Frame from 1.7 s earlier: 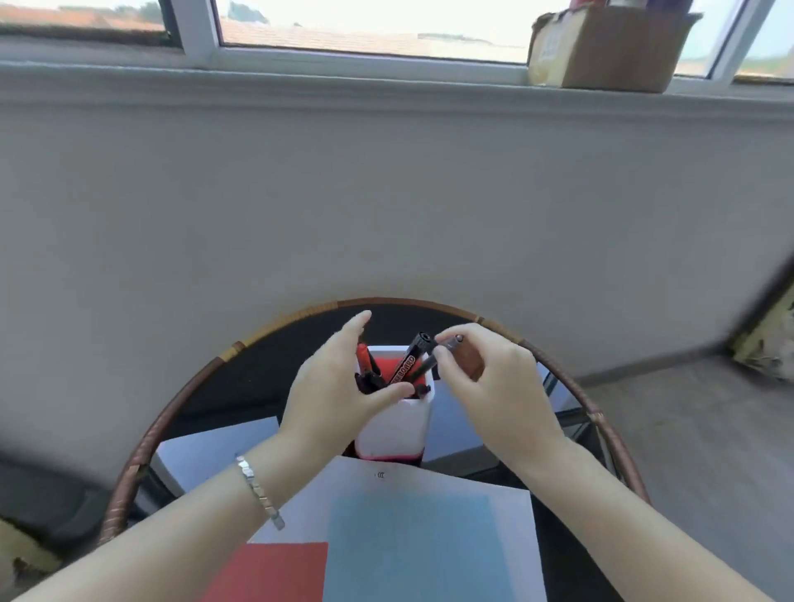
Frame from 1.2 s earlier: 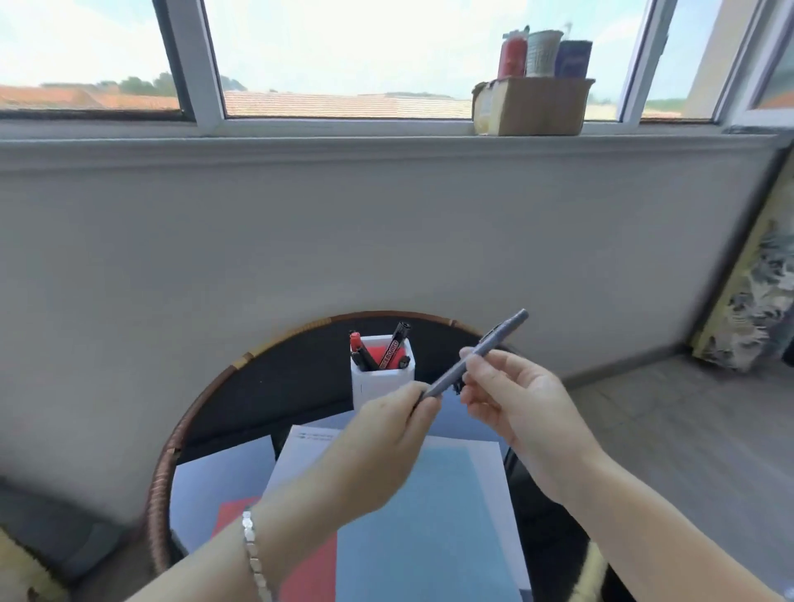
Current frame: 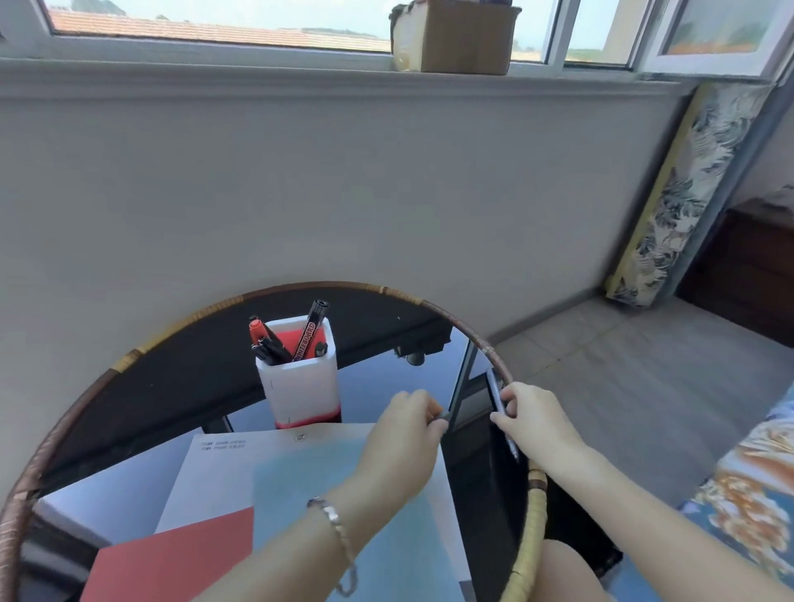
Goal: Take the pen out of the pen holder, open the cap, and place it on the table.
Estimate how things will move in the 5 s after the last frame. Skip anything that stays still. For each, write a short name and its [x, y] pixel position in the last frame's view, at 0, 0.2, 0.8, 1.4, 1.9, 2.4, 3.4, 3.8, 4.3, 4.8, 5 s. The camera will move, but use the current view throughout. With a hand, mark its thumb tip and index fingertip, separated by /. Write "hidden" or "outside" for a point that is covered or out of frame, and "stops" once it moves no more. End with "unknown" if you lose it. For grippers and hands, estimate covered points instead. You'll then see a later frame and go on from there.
grey pen: [502, 413] [503, 406] hidden hidden [470, 412] stops
thin black marker: [320, 351] [320, 351] [320, 351] [308, 300] [299, 366] [386, 377] [466, 391] [468, 409] [464, 395] [458, 377] hidden
black pen cap: hidden hidden hidden hidden hidden hidden [350, 398] [446, 404] hidden hidden hidden
left hand: [440, 407]/[439, 411] [478, 400]/[475, 402] [330, 400]/[344, 405] [299, 349]/[292, 304] [322, 360]/[326, 356] [344, 408]/[357, 430] [356, 396]/[358, 378] [448, 395]/[444, 395] [413, 390]/[422, 375] [220, 401]/[239, 391] [220, 392]/[240, 377]
right hand: [492, 406]/[499, 392] [493, 399]/[500, 389] [344, 346]/[344, 327] [324, 265]/[326, 285] [352, 371]/[353, 388] [350, 391]/[343, 393] [453, 372]/[457, 354] [465, 384]/[455, 390] [425, 364]/[412, 362] [266, 349]/[275, 350] [273, 343]/[280, 339]

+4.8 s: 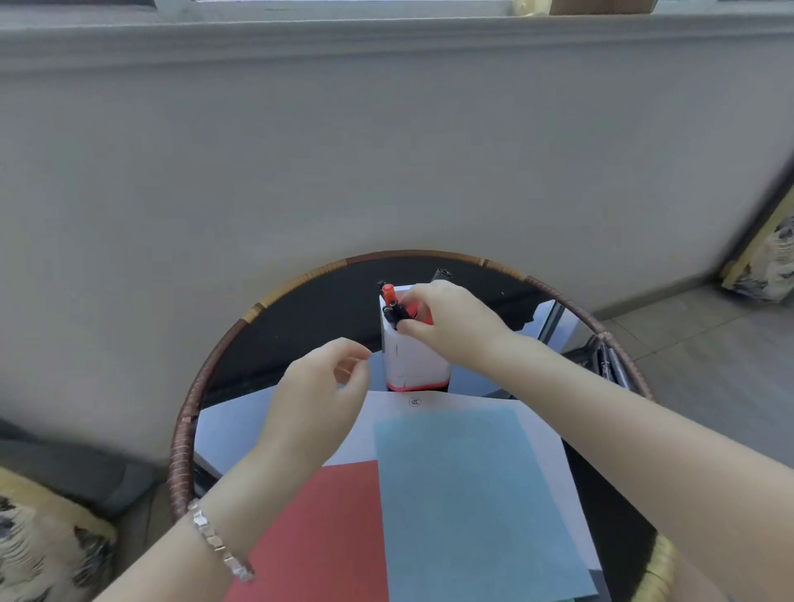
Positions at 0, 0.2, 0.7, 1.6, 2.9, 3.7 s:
thin black marker: [399, 314] [399, 315] [506, 317] [575, 326] [564, 376] hidden
thick black marker: [440, 277] [440, 277] [440, 277] [440, 277] [440, 277] [434, 291]
left hand: [358, 360]/[375, 353] [361, 352]/[377, 340] [509, 325]/[506, 323] [530, 353]/[524, 382] [547, 379]/[540, 370] [387, 344]/[406, 330]
right hand: [395, 315]/[402, 316] [401, 309]/[404, 306] [496, 322]/[467, 295] [535, 340]/[534, 331] [564, 359]/[545, 359] [437, 257]/[443, 268]

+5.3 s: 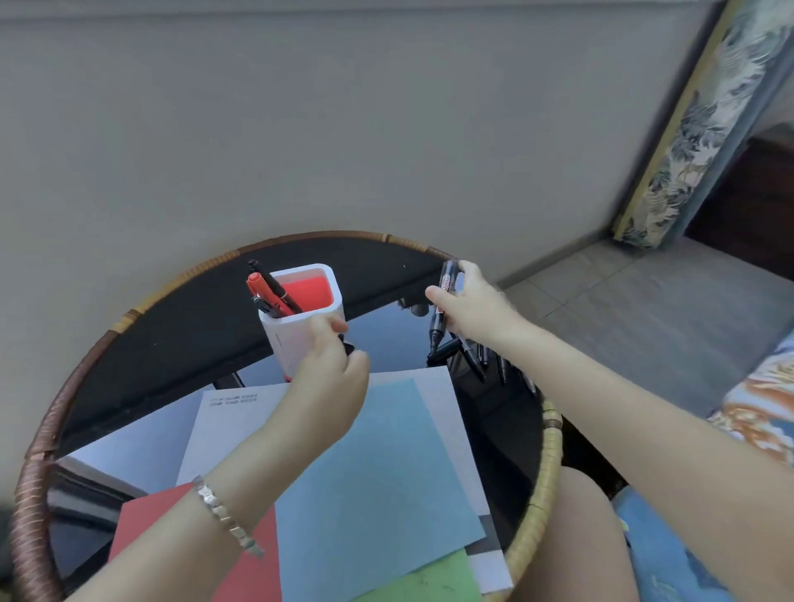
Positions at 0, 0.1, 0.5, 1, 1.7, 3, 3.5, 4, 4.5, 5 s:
thick black marker: [442, 304] [421, 321] [423, 326] [428, 326] hidden [362, 321] stops
thin black marker: [267, 307] [267, 307] [267, 307] [267, 307] [268, 287] [344, 306] [378, 305] [424, 275] [372, 325] [403, 336]
thick black marker cap: hidden [350, 341] [388, 339] [406, 342] [406, 342] [406, 342] [406, 342] [406, 342] hidden hidden
black pen cap: hidden hidden hidden hidden hidden hidden hidden [317, 367] [329, 369] [395, 357]
right hand: [426, 282]/[444, 262] [406, 304]/[417, 278] [410, 324]/[402, 322] [429, 316]/[427, 317] [254, 278]/[254, 281] [373, 312]/[355, 290] [359, 318]/[343, 316] [414, 278]/[400, 267] [367, 324]/[369, 328] [401, 313]/[390, 314]

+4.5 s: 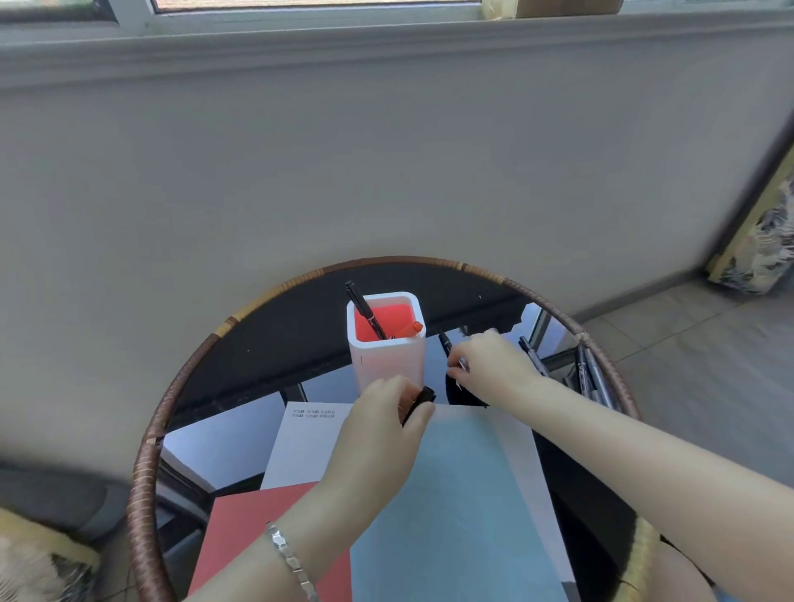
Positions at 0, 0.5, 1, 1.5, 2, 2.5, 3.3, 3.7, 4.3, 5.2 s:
thin black marker: [453, 356] [485, 372] [472, 369] stops
red marker: [412, 330] [412, 330] [400, 330] [419, 332] [466, 370] [479, 372] [441, 393] [469, 382] [458, 379] [458, 379]
thin black marker: [366, 310] [366, 310] [366, 310] [366, 310] [366, 310] [366, 310] [366, 310] [366, 310] [366, 310] [467, 342]
black pen cap: [421, 400] [477, 393] [461, 408] [461, 408] [461, 408] hidden hidden hidden hidden hidden
red marker cap: hidden hidden hidden hidden [417, 413] [395, 414] [363, 417] [444, 413] [455, 402] [455, 402]
left hand: [426, 394]/[424, 405] [474, 389]/[460, 390] [346, 365]/[364, 361] [430, 329]/[429, 319] [417, 380]/[436, 380] [440, 396]/[432, 412] [375, 405]/[375, 406] [450, 401]/[443, 397] [388, 367]/[399, 352] [365, 335]/[358, 310]
right hand: [448, 355]/[447, 358] [485, 348]/[472, 348] [398, 312]/[400, 318] [429, 332]/[429, 302] [450, 354]/[447, 374] [449, 382]/[444, 377] [429, 375]/[425, 379] [459, 376]/[455, 366] [423, 301]/[413, 293] [459, 348]/[447, 354]

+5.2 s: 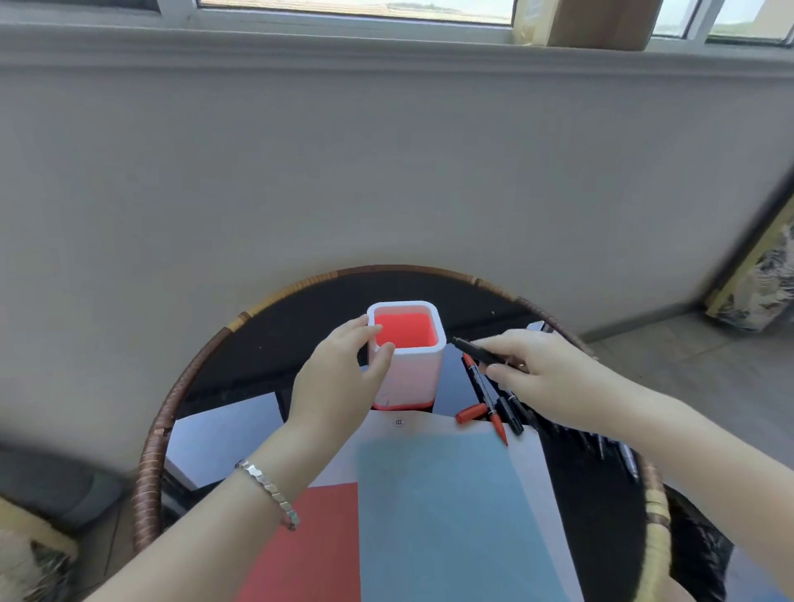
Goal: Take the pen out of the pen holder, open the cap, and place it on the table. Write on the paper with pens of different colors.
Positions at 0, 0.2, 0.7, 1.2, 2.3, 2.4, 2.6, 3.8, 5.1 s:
thin black marker: [490, 357] [480, 387] [490, 383] [530, 419] [435, 530] [454, 536] [496, 546] [494, 438] [484, 440]
black pen cap: hidden hidden [439, 414] [430, 482] [315, 445] [317, 445] [318, 447] [305, 451] [305, 451]
blue paper sheet: [447, 524] [447, 524] [447, 524] [447, 524] [456, 545] [474, 551] [511, 560] [528, 565] [528, 565]
left hand: [388, 342]/[382, 316] [430, 377]/[429, 315] [438, 417]/[441, 411] [468, 454]/[491, 497] [318, 447]/[314, 443] [318, 450]/[315, 440] [317, 448]/[309, 430] [466, 557]/[445, 482] [467, 553]/[443, 470]
right hand: [483, 362]/[470, 367] [476, 386]/[458, 382] [473, 407]/[476, 391] [444, 417]/[476, 465] [394, 567]/[390, 524] [415, 578]/[406, 533] [452, 589]/[443, 549] [441, 409]/[460, 452] [445, 429]/[461, 454]

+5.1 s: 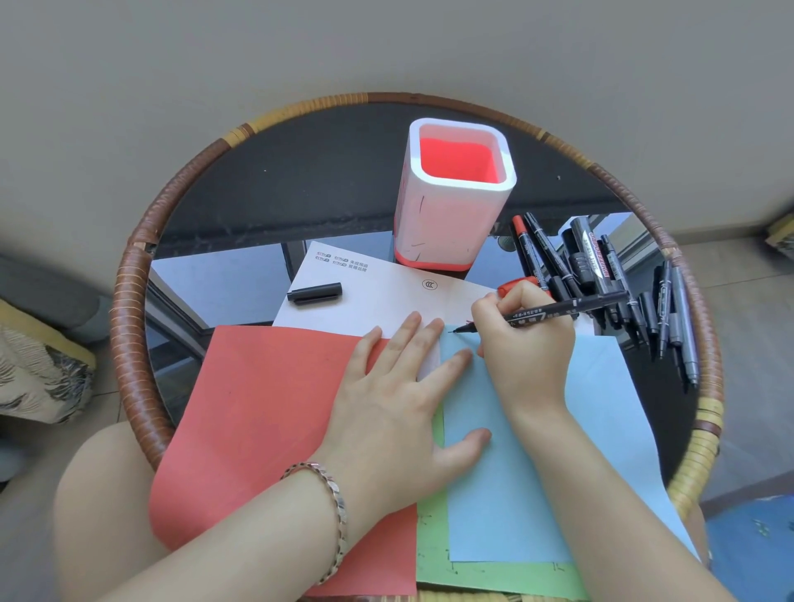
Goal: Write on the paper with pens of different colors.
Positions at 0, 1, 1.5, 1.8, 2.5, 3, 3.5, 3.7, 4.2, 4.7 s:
red marker: [530, 253] [530, 253] [530, 253] [530, 253] [530, 253] [530, 253] [533, 269] [535, 264] [664, 283] [571, 315]
thin black marker: [543, 312] [541, 313] [547, 315] [608, 311] [554, 322] [411, 266] [420, 283] stops
right hand: [489, 296]/[504, 326] [484, 303]/[502, 329] [491, 309]/[510, 333] [529, 260]/[547, 297] [556, 336]/[553, 303] [446, 283]/[431, 283] [530, 256]/[539, 251] [535, 256]/[546, 245] [601, 245]/[588, 285] [502, 293]/[517, 328]

